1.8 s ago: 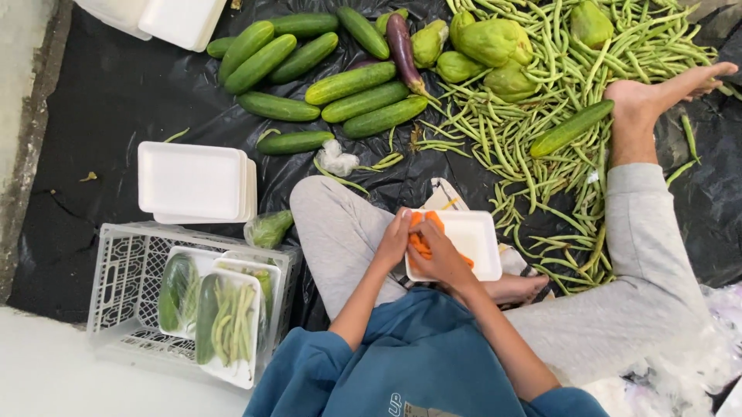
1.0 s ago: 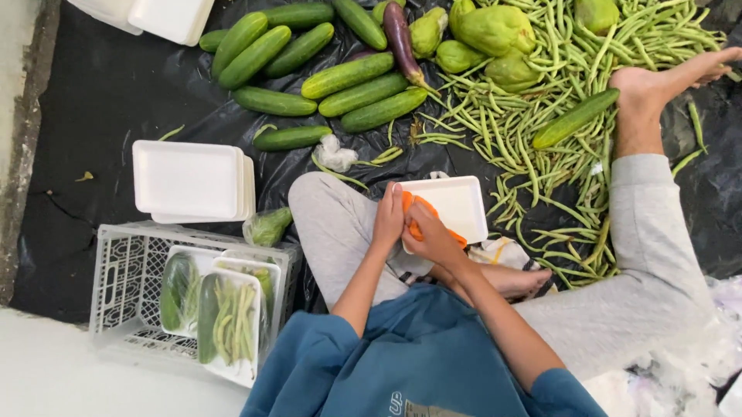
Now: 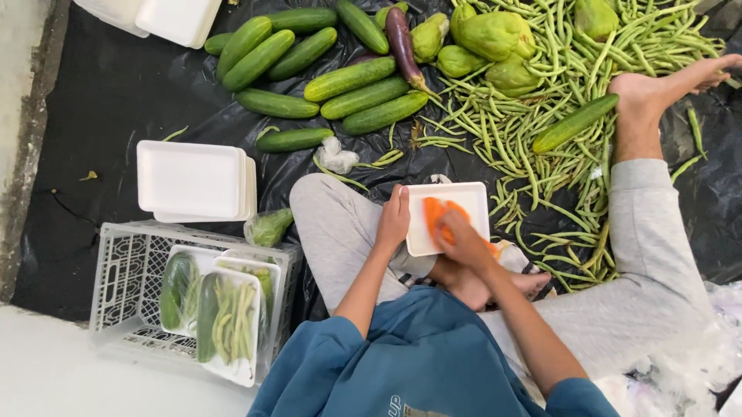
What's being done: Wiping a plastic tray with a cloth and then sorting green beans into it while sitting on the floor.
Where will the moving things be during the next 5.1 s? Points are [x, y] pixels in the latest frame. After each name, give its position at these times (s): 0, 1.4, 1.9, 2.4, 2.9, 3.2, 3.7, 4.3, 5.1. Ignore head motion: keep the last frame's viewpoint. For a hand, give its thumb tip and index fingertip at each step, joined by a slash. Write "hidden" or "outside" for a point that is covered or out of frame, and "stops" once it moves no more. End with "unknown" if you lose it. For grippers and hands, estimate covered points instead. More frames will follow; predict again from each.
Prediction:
orange cloth: [446, 219] [457, 196] [435, 225] [453, 196] [455, 217] [463, 201] [442, 203] [461, 219] [472, 203]
right hand: [434, 233]/[437, 227] [446, 196]/[453, 196] [421, 239]/[429, 235] [438, 201]/[443, 202] [441, 233]/[446, 227] [449, 202]/[456, 205] [428, 210]/[427, 193] [439, 225]/[443, 215] [457, 200]/[463, 195]

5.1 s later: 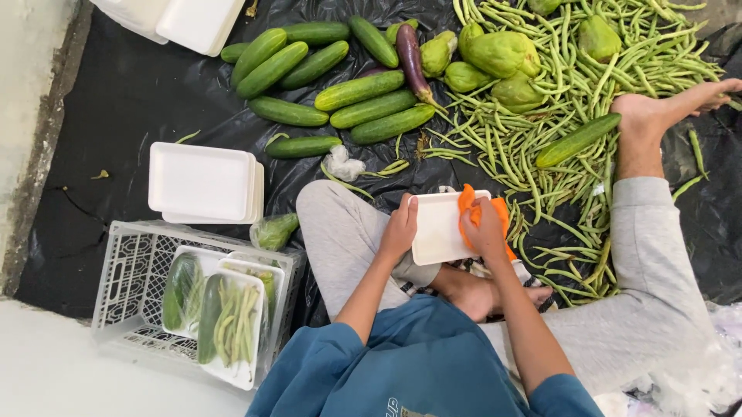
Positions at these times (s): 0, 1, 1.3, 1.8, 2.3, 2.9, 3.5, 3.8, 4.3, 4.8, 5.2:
orange cloth: [480, 214] [469, 216] [469, 212] [435, 213] [461, 205] [450, 233] [436, 218] [439, 229] [440, 210] [467, 223] [422, 234]
right hand: [465, 212]/[471, 207] [483, 212]/[500, 199] [464, 236]/[478, 219] [422, 242]/[434, 234] [464, 221]/[472, 198] [449, 241]/[456, 218] [435, 219]/[445, 205] [440, 236]/[442, 216] [439, 214]/[449, 200] [468, 234]/[474, 215] [419, 243]/[426, 221]

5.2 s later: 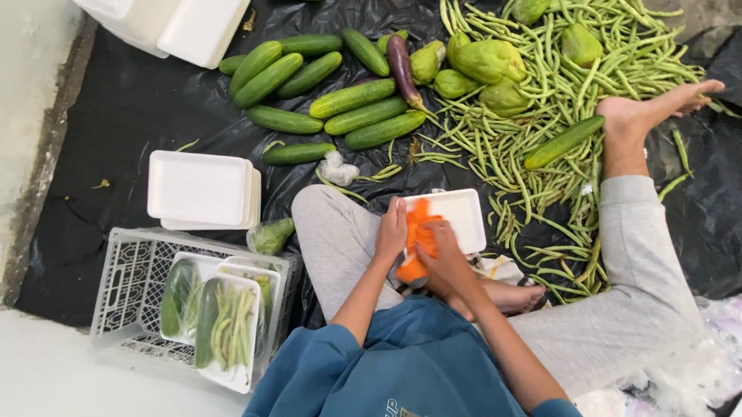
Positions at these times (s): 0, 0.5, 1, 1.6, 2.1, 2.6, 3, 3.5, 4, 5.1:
white plastic tray: [442, 225] [446, 230] [445, 227] [446, 228] [448, 231] [449, 232] [438, 197] [428, 200] [440, 202] [445, 206]
orange cloth: [417, 239] [465, 219] [418, 239] [435, 224] [461, 224] [424, 270] [454, 300] [455, 306] stops
left hand: [403, 203]/[409, 209] [407, 207]/[412, 213] [405, 205]/[410, 210] [408, 206]/[412, 212] [407, 206]/[412, 211] [410, 208]/[413, 210] [415, 207]/[391, 191] [402, 179]/[380, 174] [402, 188]/[397, 175] [409, 188]/[400, 181]
right hand: [415, 248]/[422, 226] [469, 224]/[472, 209] [418, 249]/[420, 226] [437, 231]/[441, 211] [463, 231]/[467, 214] [423, 272]/[427, 254] [456, 272]/[447, 270] [474, 273]/[468, 270] [479, 226]/[494, 217] [525, 196]/[528, 194]

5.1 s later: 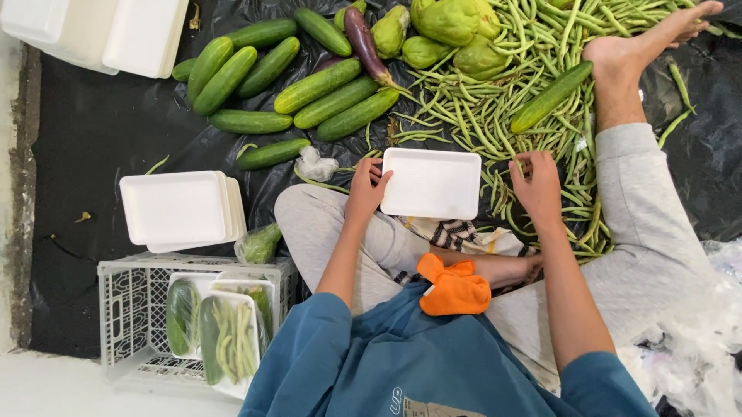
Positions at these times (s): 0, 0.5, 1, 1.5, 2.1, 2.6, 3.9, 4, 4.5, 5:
green cucumber: [551, 97] [551, 97] [551, 97] [551, 97] [551, 97] [551, 97] [552, 107] [559, 112] stops
handful of green beans: hidden hidden hidden [482, 116] [471, 118] [475, 111] [518, 122] [513, 115] [508, 121] [516, 109]
right hand: [514, 162]/[518, 159] [500, 159]/[506, 157] [498, 162]/[506, 147] [465, 129]/[485, 119] [475, 136]/[480, 119] [471, 118]/[471, 117] [531, 142]/[535, 133] [524, 140]/[521, 131] [507, 149]/[519, 137] [513, 126]/[518, 109]

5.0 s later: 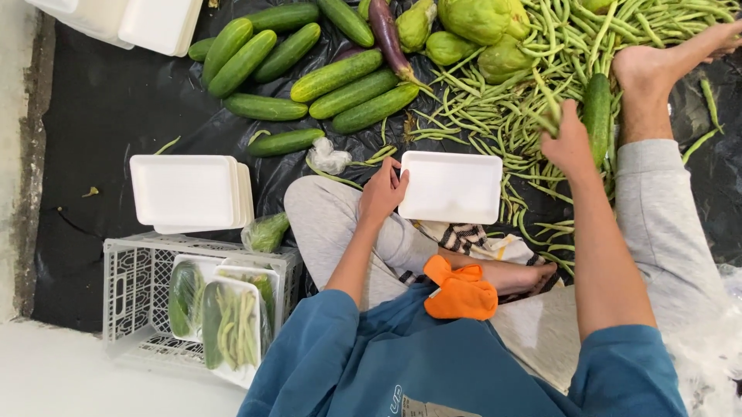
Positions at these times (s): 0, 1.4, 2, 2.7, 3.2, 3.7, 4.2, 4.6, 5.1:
orange cloth: [460, 292] [460, 292] [460, 292] [460, 292] [460, 292] [465, 304] [413, 223] [444, 254] [445, 244]
handful of green beans: [547, 112] [568, 134] [583, 193] [566, 225] [541, 244] [524, 271] [523, 249] [492, 246] [488, 259]
left hand: [405, 175]/[398, 171] [404, 174]/[397, 169] [402, 174]/[398, 170] [401, 176]/[396, 171] [406, 182]/[400, 176] [466, 331]/[466, 292] [411, 231]/[393, 202] [418, 247]/[436, 235] [448, 250]/[454, 229]
right hand: [543, 130]/[550, 112] [548, 132]/[551, 134] [603, 173]/[592, 180] [582, 203]/[575, 212] [556, 217]/[548, 218] [518, 249]/[509, 252] [487, 249]/[495, 243] [449, 260]/[472, 240] [449, 268]/[464, 246]

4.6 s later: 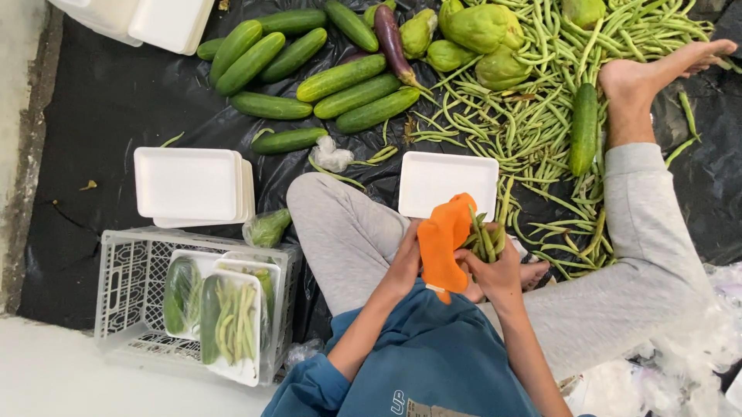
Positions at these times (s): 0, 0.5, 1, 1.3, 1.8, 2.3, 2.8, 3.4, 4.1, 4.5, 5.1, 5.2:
orange cloth: [445, 243] [446, 235] [432, 226] [422, 230] [445, 253] [441, 242] [427, 232] [429, 225] [459, 233] [451, 256] [440, 243] [441, 236]
handful of green beans: [489, 237] [487, 246] [460, 237] [487, 242] [489, 245] [477, 243] [485, 243] [505, 244] [491, 239] [499, 244] [484, 251] [494, 247]
left hand: [421, 238]/[436, 228] [449, 241]/[453, 224] [420, 230]/[426, 217] [400, 217]/[418, 215] [436, 234]/[450, 235] [430, 229]/[446, 227] [433, 222]/[453, 222] [445, 220]/[460, 222] [456, 247]/[465, 247] [445, 231]/[458, 236] [442, 234]/[447, 233] [440, 239]/[440, 228]
right hand: [449, 252]/[471, 233] [451, 256]/[464, 235] [435, 250]/[445, 236] [465, 250]/[468, 246] [459, 244]/[470, 268] [451, 249]/[467, 236] [456, 249]/[465, 252] [460, 247]/[471, 234] [462, 243]/[473, 230] [474, 242]/[470, 234] [455, 251]/[455, 246] [468, 246]/[465, 240]

